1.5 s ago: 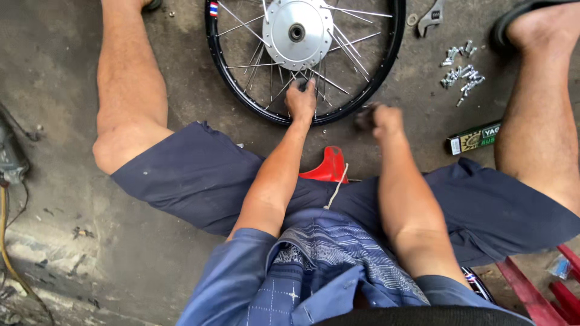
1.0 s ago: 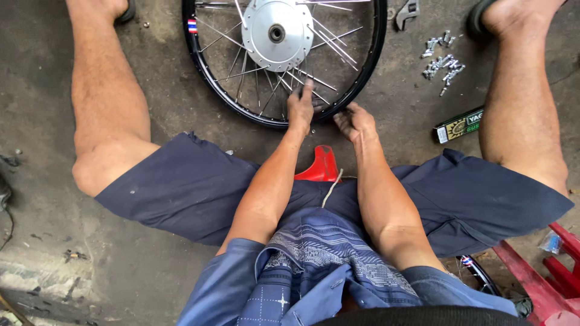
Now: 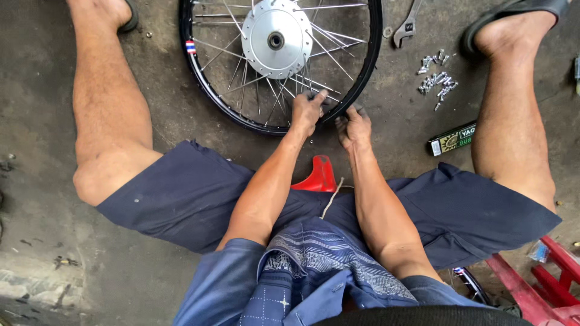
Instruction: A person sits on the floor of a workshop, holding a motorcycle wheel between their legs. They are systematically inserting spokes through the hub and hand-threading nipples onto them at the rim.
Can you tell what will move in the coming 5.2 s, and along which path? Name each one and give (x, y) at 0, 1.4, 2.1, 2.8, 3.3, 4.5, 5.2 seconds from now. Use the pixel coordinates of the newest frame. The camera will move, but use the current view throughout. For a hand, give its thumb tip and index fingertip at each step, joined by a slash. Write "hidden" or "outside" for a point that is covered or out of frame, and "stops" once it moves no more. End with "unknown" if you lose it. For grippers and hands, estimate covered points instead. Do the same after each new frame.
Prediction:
left hand: (328, 91)/(327, 97) (332, 105)/(326, 105) (328, 103)/(321, 105) (338, 107)/(328, 99) (315, 110)/(306, 111) (310, 90)/(305, 92) (311, 78)/(316, 85)
right hand: (344, 103)/(349, 105) (327, 110)/(325, 117) (325, 111)/(319, 119) (411, 68)/(424, 71) (395, 70)/(412, 71) (335, 118)/(337, 117) (341, 116)/(344, 117)

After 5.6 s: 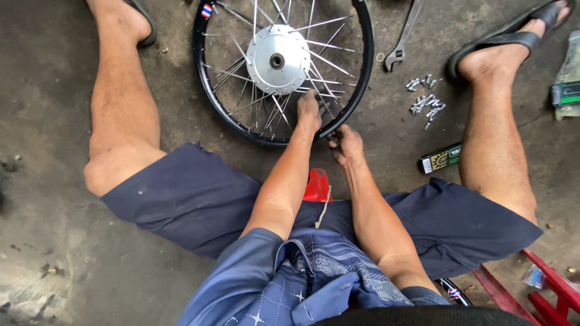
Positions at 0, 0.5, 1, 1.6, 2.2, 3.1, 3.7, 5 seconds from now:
left hand: (319, 84)/(325, 89) (317, 82)/(322, 96) (325, 92)/(322, 96) (332, 108)/(325, 116) (332, 111)/(324, 120) (330, 110)/(324, 121) (330, 112)/(323, 119) (327, 129)/(319, 126)
right hand: (336, 129)/(338, 131) (336, 126)/(338, 130) (348, 116)/(348, 115) (331, 130)/(330, 129) (328, 123)/(331, 125) (326, 131)/(329, 132) (329, 128)/(329, 124) (407, 85)/(419, 87)

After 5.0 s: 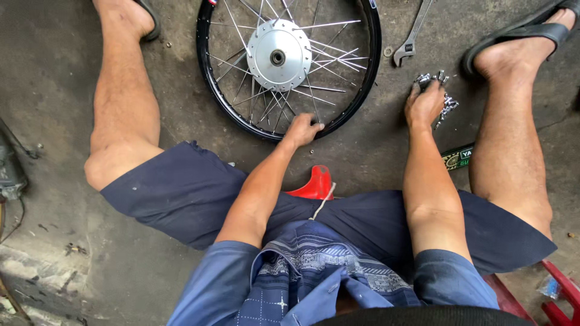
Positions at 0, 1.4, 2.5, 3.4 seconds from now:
left hand: (330, 127)/(322, 124) (324, 90)/(318, 93) (325, 102)/(319, 106) (325, 101)/(323, 106)
right hand: (418, 82)/(430, 84) (342, 120)/(346, 119) (337, 114)/(341, 114) (337, 119)/(340, 118)

